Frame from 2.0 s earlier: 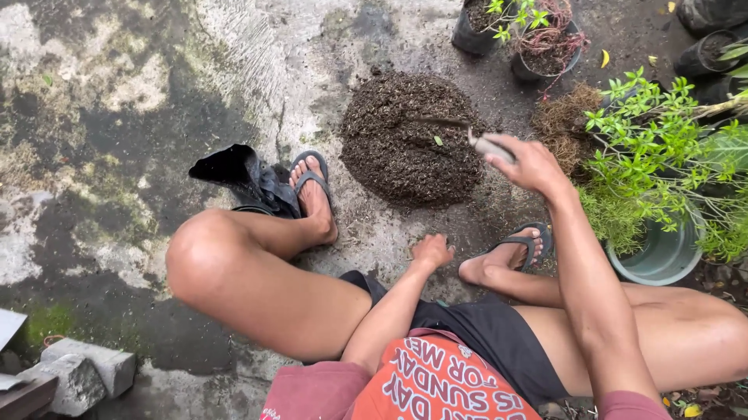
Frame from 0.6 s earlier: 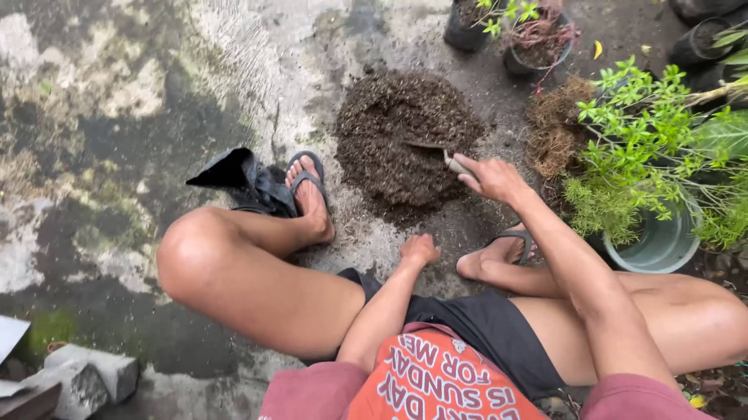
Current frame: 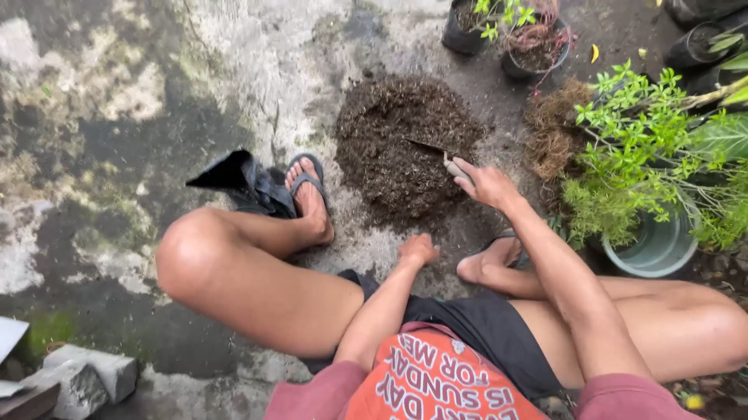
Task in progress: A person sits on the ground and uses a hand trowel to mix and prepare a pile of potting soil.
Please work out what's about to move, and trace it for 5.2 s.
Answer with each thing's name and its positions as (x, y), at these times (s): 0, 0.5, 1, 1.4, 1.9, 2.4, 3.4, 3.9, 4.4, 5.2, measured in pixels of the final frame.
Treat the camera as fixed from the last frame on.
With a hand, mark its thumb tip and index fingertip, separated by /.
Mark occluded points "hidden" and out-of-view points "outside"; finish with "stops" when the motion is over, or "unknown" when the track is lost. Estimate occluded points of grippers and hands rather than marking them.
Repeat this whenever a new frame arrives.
metal hand trowel with gray handle: (441, 155) (407, 165) (437, 140) (435, 152) (430, 152) (441, 156) (395, 169) (412, 171) (406, 183) (409, 179)
right hand: (461, 183)/(457, 163) (422, 189)/(418, 172) (449, 170)/(450, 151) (451, 183)/(452, 164) (440, 186)/(443, 166) (448, 186)/(452, 168) (396, 199)/(401, 184) (413, 203)/(419, 187) (410, 214)/(412, 196) (426, 206)/(424, 184)

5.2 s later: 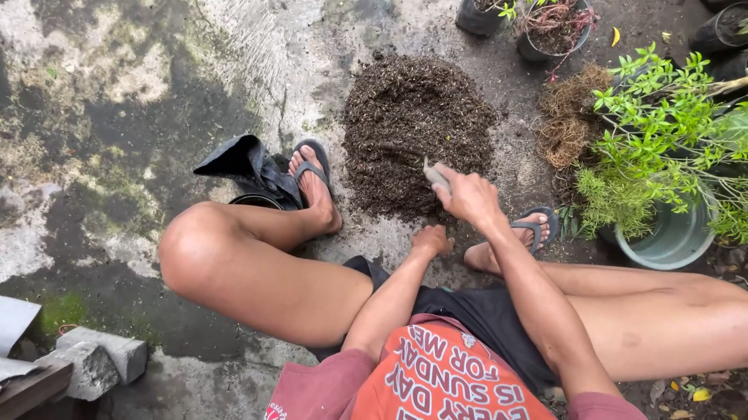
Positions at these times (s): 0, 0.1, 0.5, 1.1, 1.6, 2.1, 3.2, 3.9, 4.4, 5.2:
metal hand trowel with gray handle: (421, 162) (421, 161) (434, 140) (437, 142) (517, 132) (532, 126) (522, 140) (512, 136) (508, 135) (487, 127)
right hand: (437, 189)/(436, 167) (433, 189)/(433, 169) (447, 171)/(447, 151) (446, 172)/(447, 153) (520, 167)/(520, 166) (522, 154)/(531, 151) (508, 168)/(518, 165) (502, 163)/(510, 161) (499, 162)/(508, 159) (511, 149)/(495, 160)

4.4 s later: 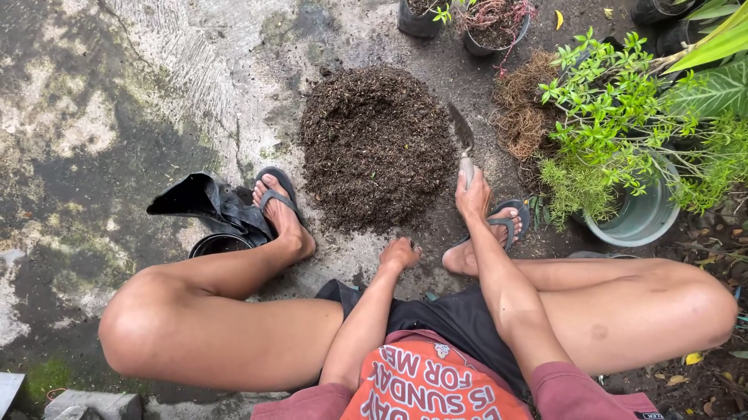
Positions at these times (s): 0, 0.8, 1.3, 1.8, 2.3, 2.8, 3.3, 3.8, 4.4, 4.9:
metal hand trowel with gray handle: (465, 144) (442, 139) (459, 134) (482, 120) (485, 133) (459, 154) (454, 164) (485, 165) (451, 165) (457, 156)
right hand: (460, 172)/(469, 167) (468, 159)/(456, 170) (480, 159)/(475, 170) (468, 159)/(480, 151) (475, 166)/(485, 161) (455, 183)/(467, 173) (446, 196)/(459, 187) (471, 193)/(477, 191) (458, 186)/(454, 185) (461, 181)/(460, 175)

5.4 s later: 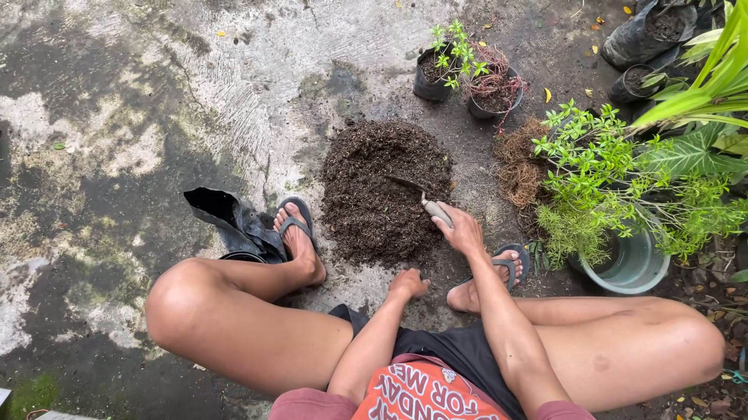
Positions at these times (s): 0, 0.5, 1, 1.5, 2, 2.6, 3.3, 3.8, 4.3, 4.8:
metal hand trowel with gray handle: (420, 194) (413, 199) (414, 207) (422, 185) (478, 159) (487, 161) (459, 150) (459, 152) (427, 172) (427, 153)
left hand: (427, 282)/(419, 280) (429, 283)/(419, 281) (435, 285)/(427, 283) (423, 244)/(428, 253) (360, 182)/(366, 194) (326, 189)/(321, 188) (340, 188)/(338, 183) (346, 187)/(343, 182) (356, 192)/(353, 186) (359, 200)/(350, 191)
right hand: (437, 220)/(439, 205) (428, 229)/(430, 211) (432, 236)/(432, 219) (437, 216)/(443, 196) (478, 188)/(483, 186) (486, 184)/(493, 183) (473, 174)/(476, 169) (474, 178)/(476, 169) (452, 196)/(449, 182) (449, 178)/(448, 161)

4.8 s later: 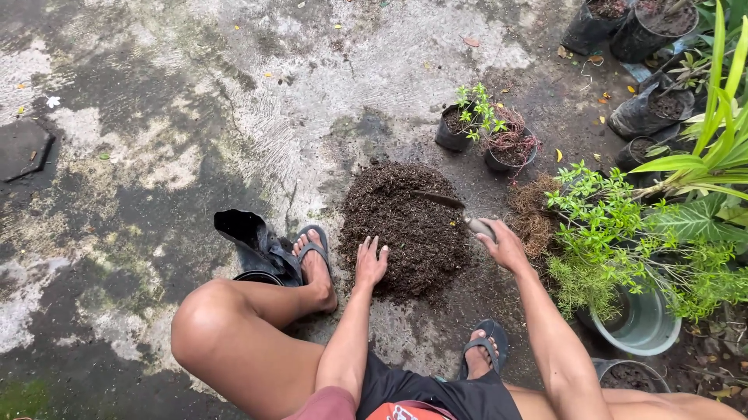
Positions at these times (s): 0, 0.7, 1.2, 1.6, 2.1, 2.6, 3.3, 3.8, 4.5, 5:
metal hand trowel with gray handle: (457, 209) (480, 198) (461, 179) (462, 188) (446, 231) (473, 188) (446, 178) (450, 214) (448, 167) (412, 160)
left hand: (386, 248)/(377, 238) (374, 246)/(366, 234) (370, 243)/(366, 235) (371, 241)/(367, 235) (376, 247)/(372, 240) (370, 245)/(367, 238) (365, 239)/(361, 232) (371, 242)/(367, 235) (370, 238)/(364, 230) (363, 232)/(357, 226)
right hand: (477, 235)/(476, 219) (490, 221)/(495, 214) (482, 198)/(480, 194) (489, 208)/(486, 196) (474, 251)/(472, 236) (493, 211)/(496, 201) (472, 190)/(468, 181) (480, 229)/(474, 218) (471, 182)/(469, 174) (440, 166)/(433, 160)

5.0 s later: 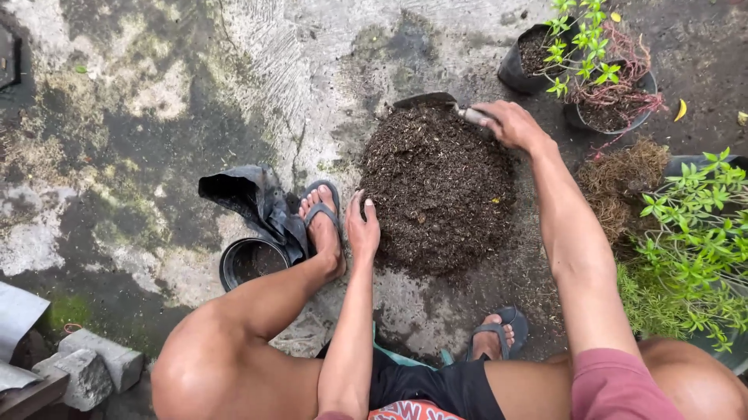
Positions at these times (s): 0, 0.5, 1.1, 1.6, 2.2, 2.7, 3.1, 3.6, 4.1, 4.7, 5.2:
metal hand trowel with gray handle: (445, 105) (466, 163) (478, 229) (476, 227) (486, 226) (475, 220) (481, 207) (479, 230) (467, 225) (464, 237) (476, 239)
left hand: (368, 204)/(363, 192) (374, 213)/(371, 201) (395, 232)/(396, 218) (387, 230)/(390, 217) (380, 228)/(382, 215) (383, 231)/(385, 218) (384, 231)/(386, 218) (382, 230)/(385, 217) (377, 227)/(381, 215) (390, 233)/(383, 217) (394, 243)/(382, 225)
right hand: (482, 121)/(475, 107) (503, 184)/(496, 168) (508, 267)/(509, 242) (487, 258)/(500, 252) (502, 260)/(516, 254) (485, 248)/(502, 246) (496, 239)/(516, 236) (505, 258)/(513, 246) (488, 254)/(498, 244) (484, 262)/(494, 259) (500, 263)/(514, 258)

